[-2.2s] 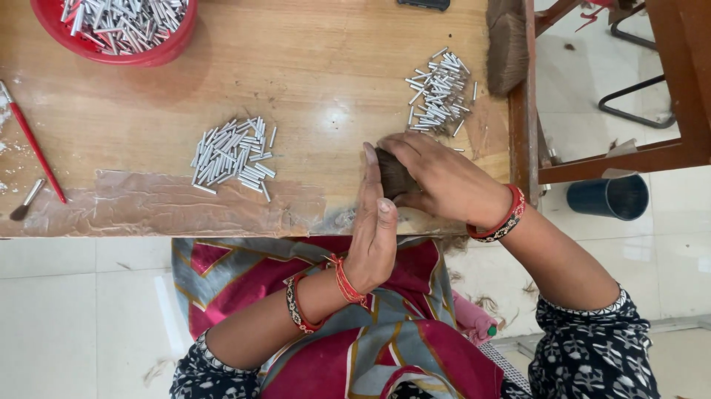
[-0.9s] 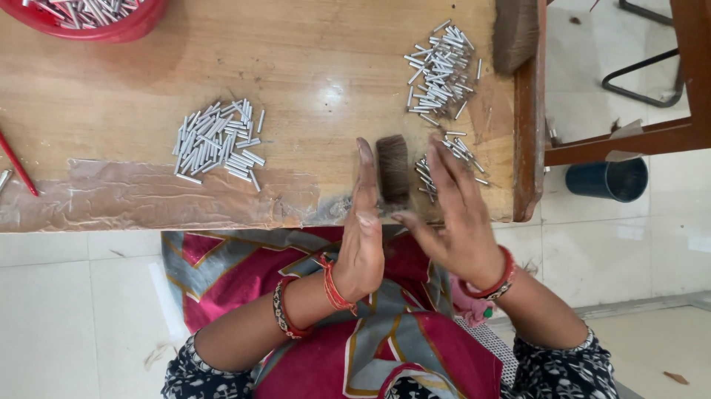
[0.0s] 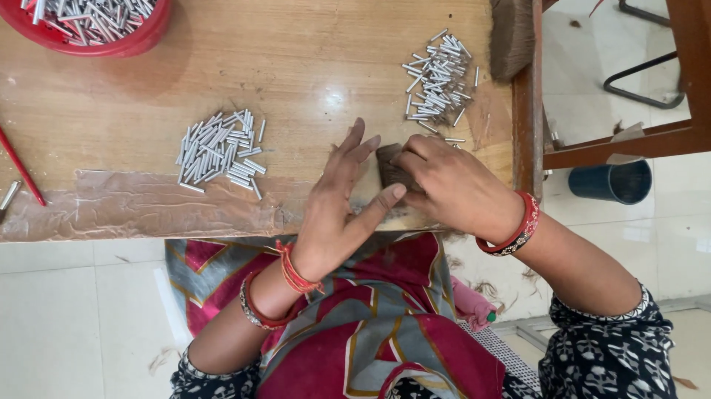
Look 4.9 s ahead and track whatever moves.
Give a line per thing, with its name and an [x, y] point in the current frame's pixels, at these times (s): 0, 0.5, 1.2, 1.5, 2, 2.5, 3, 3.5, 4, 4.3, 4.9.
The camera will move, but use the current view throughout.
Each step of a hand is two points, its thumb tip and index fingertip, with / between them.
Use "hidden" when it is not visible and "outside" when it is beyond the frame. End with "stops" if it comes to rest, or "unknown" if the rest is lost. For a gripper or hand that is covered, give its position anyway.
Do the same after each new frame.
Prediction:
brown bristle bundle: [393, 170] [388, 169] [391, 173] [384, 148] [378, 159] [382, 167] [385, 161] [383, 158] [384, 152] [380, 144] [376, 151]
left hand: [397, 194]/[374, 140] [385, 195]/[391, 163] [391, 209]/[397, 144] [389, 178]/[384, 113] [360, 195]/[355, 146] [369, 196]/[353, 136] [352, 166]/[348, 139] [387, 216]/[385, 180] [385, 205]/[386, 180] [387, 188]/[382, 169] [358, 199]/[362, 160]
right hand: [402, 195]/[392, 165] [407, 199]/[402, 174] [446, 228]/[445, 196] [417, 234]/[409, 204] [392, 220]/[388, 171] [446, 210]/[419, 136] [402, 209]/[408, 162] [403, 209]/[397, 188] [403, 207]/[399, 191] [425, 204]/[433, 187] [394, 216]/[385, 190]

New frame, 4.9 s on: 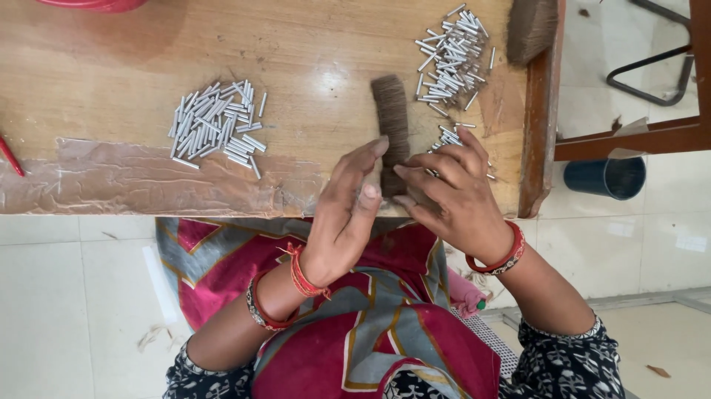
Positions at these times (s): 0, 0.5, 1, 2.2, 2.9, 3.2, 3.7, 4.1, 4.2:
brown bristle bundle: [392, 135] [394, 139] [397, 143] [426, 162] stops
left hand: [376, 186]/[380, 144] [385, 224]/[370, 147] [388, 191]/[374, 117] [327, 234]/[302, 214] [334, 232]/[312, 215] [323, 231]/[300, 210] [335, 235]/[329, 214] [408, 198]/[407, 181] [413, 188]/[406, 170]
right hand: [405, 205]/[399, 177] [463, 224]/[438, 134] [462, 202]/[436, 119] outside outside [88, 142]/[85, 134] [424, 169]/[424, 159] [445, 128]/[446, 118] [446, 163]/[445, 159]

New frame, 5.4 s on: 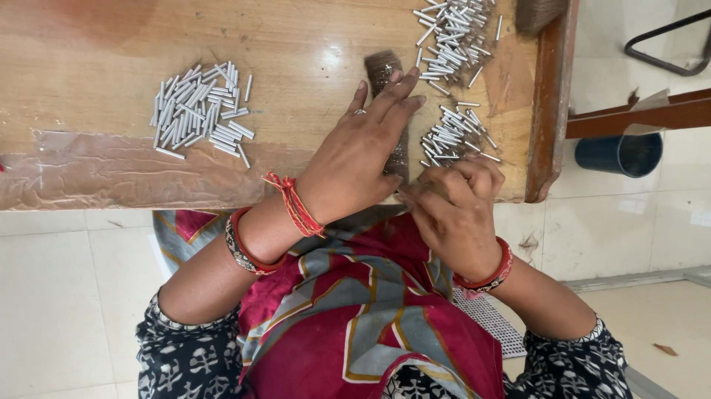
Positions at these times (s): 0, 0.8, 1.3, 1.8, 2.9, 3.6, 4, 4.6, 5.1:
left hand: [395, 177]/[419, 96] [394, 170]/[421, 104] [370, 198]/[366, 182] [388, 222]/[388, 220] [249, 154]/[250, 143] [393, 213]/[390, 203] [389, 213]/[388, 203] stops
right hand: [410, 201]/[411, 194] [407, 202]/[406, 191] [402, 207]/[400, 196] [401, 232]/[404, 211] [424, 211]/[411, 199] [421, 230]/[424, 219] [414, 227]/[418, 216] [419, 221]/[414, 204] [415, 229]/[411, 210]

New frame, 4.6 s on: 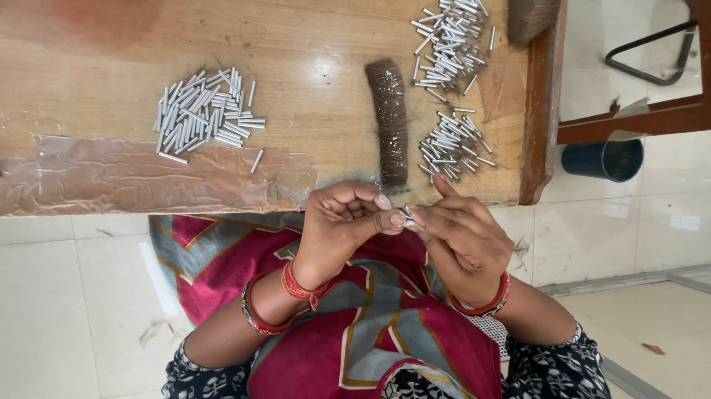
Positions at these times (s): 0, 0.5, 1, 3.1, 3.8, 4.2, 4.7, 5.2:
left hand: [391, 214]/[385, 203] [393, 218]/[387, 204] [391, 222]/[385, 212] [371, 140]/[364, 132] [381, 193]/[377, 126] [408, 156]/[414, 87] [402, 165]/[427, 95] [401, 159]/[427, 94]
right hand: [421, 223]/[416, 206] [418, 231]/[414, 212] [423, 232]/[418, 213] outside [436, 184]/[415, 174] [429, 192]/[421, 179] [423, 188]/[416, 179] [421, 197]/[415, 185]

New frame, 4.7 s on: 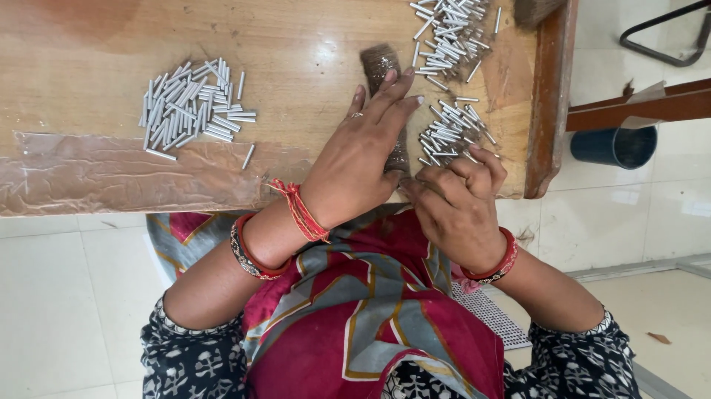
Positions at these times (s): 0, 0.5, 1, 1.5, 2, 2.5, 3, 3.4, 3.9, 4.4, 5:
small silver metal tube: [248, 156] [248, 156] [248, 156] [248, 156] [248, 156] [329, 191] [406, 223] [407, 227] [403, 214] [400, 215] [402, 221]
left hand: [393, 172]/[416, 100] [391, 166]/[416, 100] [375, 197]/[370, 178] [393, 220]/[390, 218] [387, 220]/[386, 213] [287, 168]/[277, 157] [394, 216]/[392, 206] [394, 217]/[395, 209] [389, 211]/[384, 199] [390, 219]/[385, 206] [392, 222]/[385, 214]
right hand: [415, 194]/[408, 185] [413, 204]/[406, 192] [405, 208]/[402, 197] [408, 230]/[407, 209] [424, 224]/[412, 212] [425, 219]/[416, 209] [425, 232]/[424, 221] [418, 230]/[419, 220] [422, 222]/[417, 207] [421, 234]/[418, 209] [425, 235]/[416, 216]

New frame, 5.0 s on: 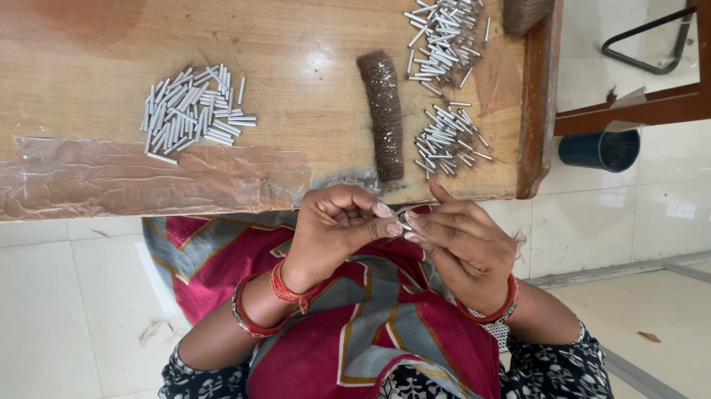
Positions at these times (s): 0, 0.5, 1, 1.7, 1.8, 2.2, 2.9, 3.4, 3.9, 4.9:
left hand: [390, 224]/[383, 216] [389, 228]/[383, 221] [394, 220]/[389, 214] [392, 177]/[396, 172] [394, 176]/[396, 166] [392, 182]/[396, 167] [380, 180]/[369, 168] [388, 223]/[385, 212] [398, 229]/[395, 230] [218, 140]/[214, 129]
right hand: [422, 236]/[414, 217] [417, 238]/[405, 221] [418, 228]/[411, 213] [433, 207]/[408, 194] [424, 206]/[409, 196] [412, 202]/[404, 194] [410, 209]/[398, 196] [408, 223]/[403, 216] [412, 237]/[405, 216] [426, 222]/[416, 212]

